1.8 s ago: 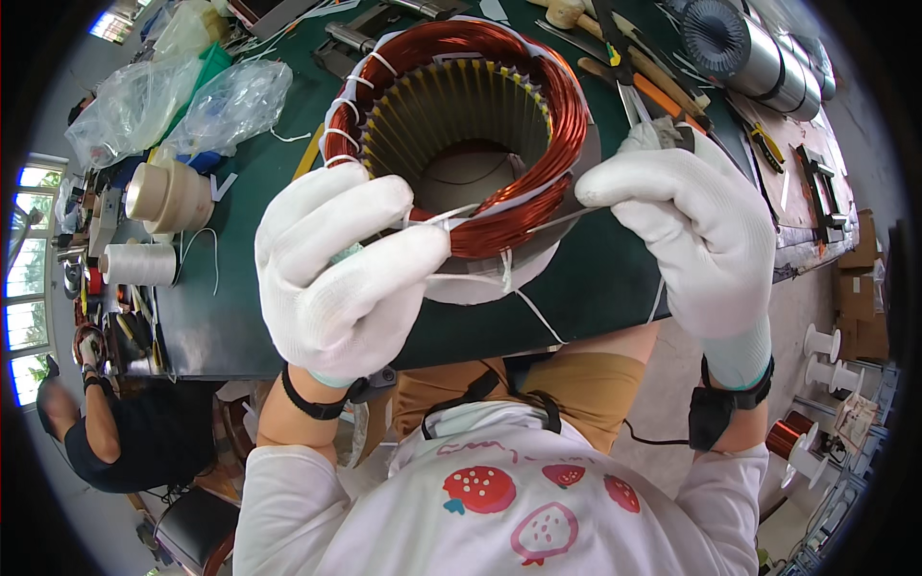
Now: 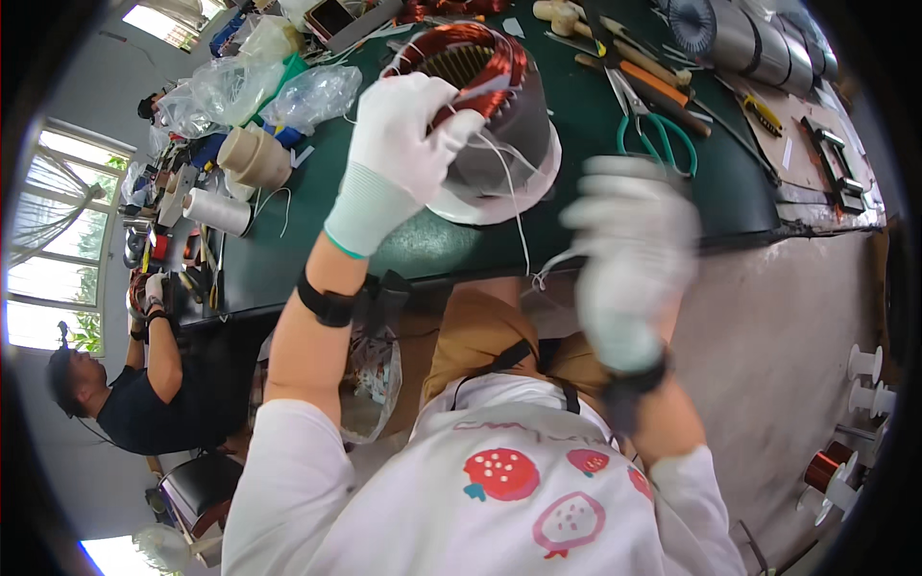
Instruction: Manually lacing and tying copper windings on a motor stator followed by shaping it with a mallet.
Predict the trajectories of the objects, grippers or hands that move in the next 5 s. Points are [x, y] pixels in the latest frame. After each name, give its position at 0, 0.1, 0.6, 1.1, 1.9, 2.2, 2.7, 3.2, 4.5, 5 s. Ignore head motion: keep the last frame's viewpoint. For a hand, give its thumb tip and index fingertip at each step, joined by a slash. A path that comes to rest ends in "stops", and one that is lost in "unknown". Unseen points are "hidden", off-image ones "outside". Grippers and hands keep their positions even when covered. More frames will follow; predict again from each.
motor stator with copper windings: [475, 104] [477, 103] [479, 104] [477, 107] [502, 97] [460, 89] [477, 93] [472, 104] [485, 112] [468, 110]
white lacing cord: [521, 238] [624, 208] [521, 203] [481, 155] [679, 227] [490, 138] [496, 152] [637, 281] [673, 243] [534, 174]
metal lacing needle: hidden hidden [565, 182] [505, 151] [507, 154] [508, 156] hidden hidden hidden [614, 93]
left hand: [467, 120]/[451, 108] [456, 115]/[443, 99] [446, 95]/[463, 83] [470, 53]/[481, 49] [474, 126]/[498, 117] [504, 256]/[538, 238] [452, 117]/[458, 113] [444, 123]/[435, 102] [462, 134]/[475, 119] [535, 289]/[586, 278]
right hand: [665, 218]/[648, 199] [841, 391]/[846, 356] [582, 237]/[557, 225] [528, 153]/[496, 161] [855, 381]/[861, 349] [548, 164]/[528, 175] [485, 210]/[487, 227] [834, 427]/[847, 414] [847, 363]/[850, 341] [637, 137]/[636, 150]

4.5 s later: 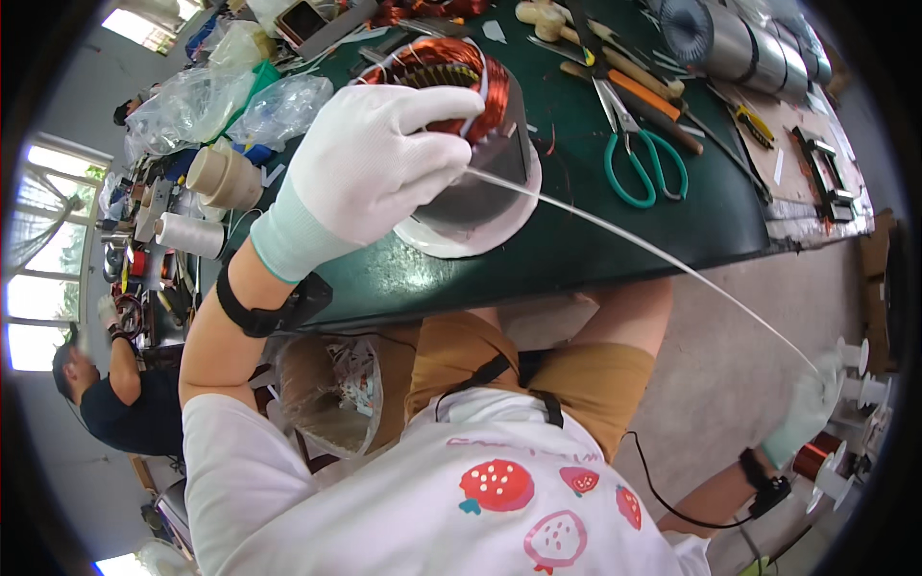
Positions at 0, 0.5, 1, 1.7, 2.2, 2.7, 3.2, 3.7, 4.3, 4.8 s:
motor stator with copper windings: [461, 137] [443, 134] [443, 134] [443, 134] [443, 134] [470, 128] [409, 116] [425, 110] [447, 140] [448, 136]
white lacing cord: [655, 252] [512, 212] [485, 207] [503, 217] [481, 197] [494, 209] [475, 174] [451, 198] [486, 220] [511, 230]
metal lacing needle: hidden [600, 119] [546, 136] [686, 149] [668, 145] [590, 187] hidden hidden hidden hidden
left hand: [436, 169]/[450, 154] [514, 332]/[565, 323] [645, 378]/[647, 338] [629, 405]/[658, 345] [622, 383]/[639, 370] [426, 141]/[465, 96] [478, 296]/[500, 267] [431, 170]/[433, 151] [428, 145]/[424, 145] [403, 154]/[402, 142]
right hand: [831, 372]/[834, 350] [623, 168]/[621, 178] [566, 166]/[563, 186] [700, 160]/[662, 156] [683, 159]/[659, 156] [610, 218]/[566, 220] [516, 214]/[496, 235] [494, 230]/[471, 264] [586, 273]/[578, 249] [700, 325]/[693, 301]

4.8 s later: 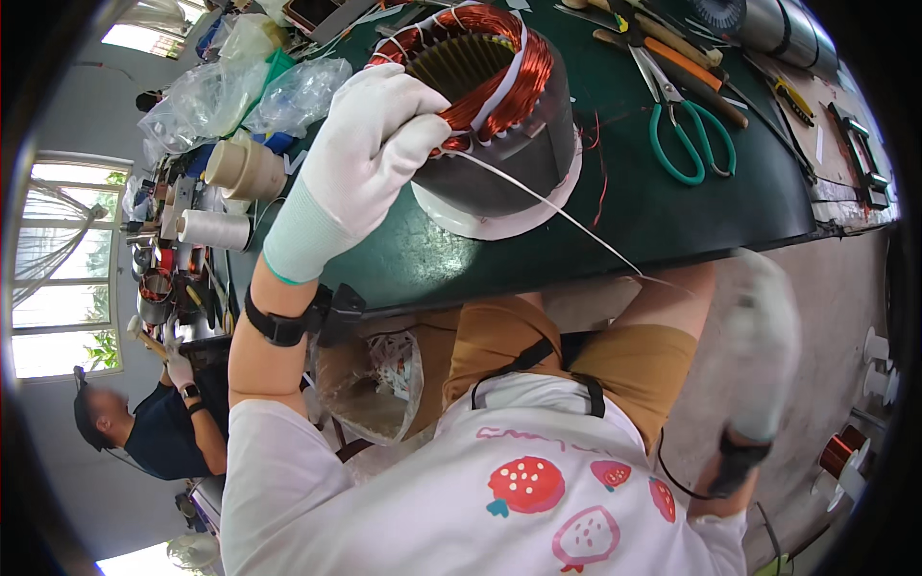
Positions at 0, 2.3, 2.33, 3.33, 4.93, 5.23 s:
motor stator with copper windings: [483, 104] [461, 80] [462, 81] [464, 88] [470, 80] [470, 80]
white lacing cord: [555, 209] [472, 156] [477, 157] [559, 200] [657, 240] [535, 192]
left hand: [432, 127]/[430, 114] [469, 148]/[464, 106] [468, 144]/[464, 104] [447, 124]/[478, 88] [491, 267]/[521, 237] [472, 196]/[486, 156]
right hand: [754, 316]/[747, 289] [502, 238]/[502, 259] [493, 234]/[494, 253] [545, 240]/[500, 231] [830, 273]/[814, 241] [619, 233]/[579, 246]

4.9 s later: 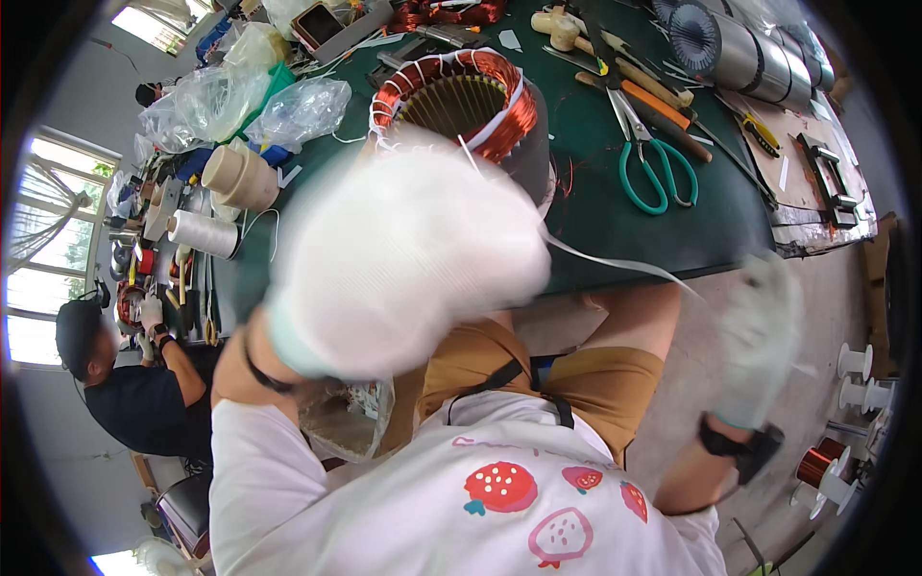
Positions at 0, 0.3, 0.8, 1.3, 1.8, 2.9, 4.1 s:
motor stator with copper windings: [461, 115] [461, 115] [470, 130] [409, 146] [444, 136] stops
white lacing cord: [612, 262] [505, 220] [562, 220] [612, 282] [540, 285] [520, 270] [500, 246]
metal lacing needle: hidden hidden [503, 227] hidden hidden hidden [645, 236]
left hand: [467, 283]/[493, 258] [450, 223]/[464, 189] [481, 151]/[469, 121] [349, 141]/[353, 111] [704, 399]/[696, 357] [655, 419]/[661, 377] [539, 358]/[578, 313]
right hand: [784, 284]/[766, 257] [572, 252]/[541, 265] [485, 245]/[482, 257] [809, 327]/[804, 304] [655, 194]/[655, 183] [645, 212]/[636, 201] [646, 281]/[628, 256]

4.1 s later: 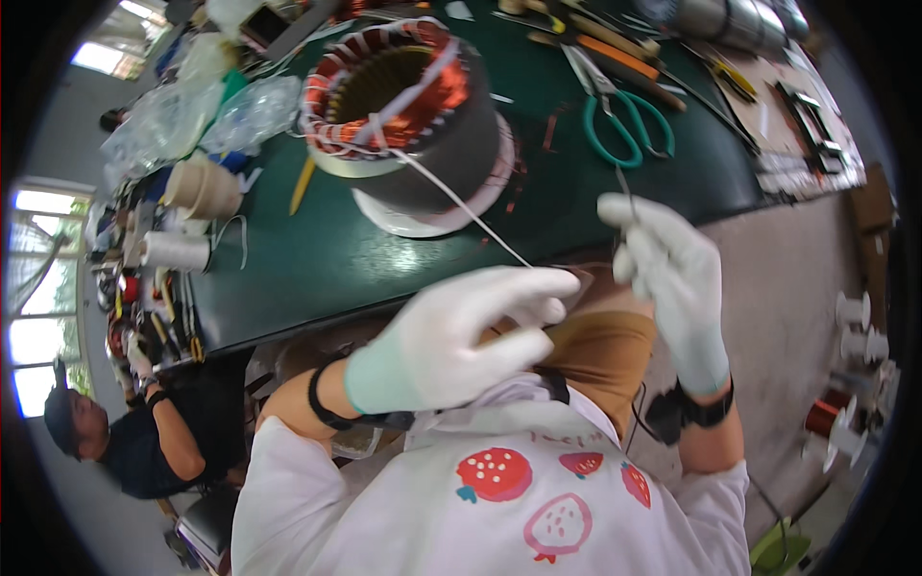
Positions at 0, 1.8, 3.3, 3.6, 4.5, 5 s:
motor stator with copper windings: [401, 115] [401, 115] [405, 101] [410, 106] [396, 77] [370, 82]
white lacing cord: [468, 212] [609, 190] [449, 173] [415, 150] [591, 175] [420, 141]
metal lacing needle: [624, 187] hidden [397, 219] [429, 169] [495, 120] [543, 88]
left hand: [522, 327]/[560, 275] [468, 194]/[516, 180] [358, 106]/[386, 95] [358, 75]/[384, 75] [436, 225]/[472, 202] [418, 152]/[398, 117]
right hand: [630, 235]/[607, 210] [786, 225]/[765, 193] [426, 264]/[387, 265] [455, 149]/[404, 179] [798, 211]/[784, 182] [499, 158]/[464, 213]

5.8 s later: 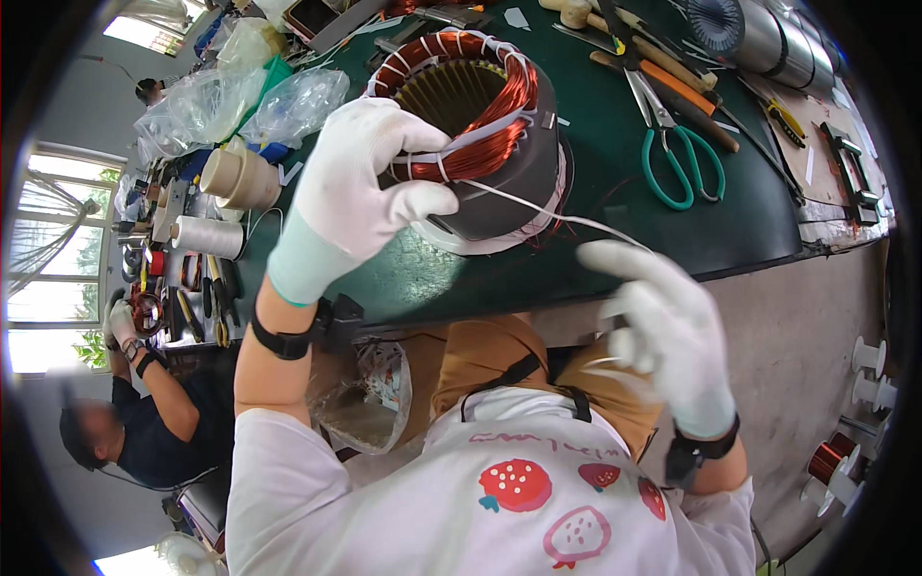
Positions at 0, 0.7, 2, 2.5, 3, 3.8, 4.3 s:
motor stator with copper windings: [468, 127] [453, 125] [457, 95] [451, 110] [458, 125] [460, 112] [460, 126]
white lacing cord: [555, 216] [500, 203] [513, 181] [490, 185] [665, 234] [531, 191] [520, 200]
metal lacing needle: hidden [397, 38] hidden [560, 190] [537, 199] [507, 213] [382, 29]
left hand: [468, 201]/[438, 148] [315, 49]/[356, 19] [476, 179]/[505, 127] [480, 196]/[502, 140] [445, 183]/[438, 146] [466, 175]/[474, 103] [359, 5]/outside
right hand: [642, 283]/[603, 261] [539, 238]/[503, 227] [561, 223]/[534, 238] [535, 248]/[522, 286] [875, 325]/[872, 284] [516, 251]/[474, 252] [593, 251]/[541, 217]

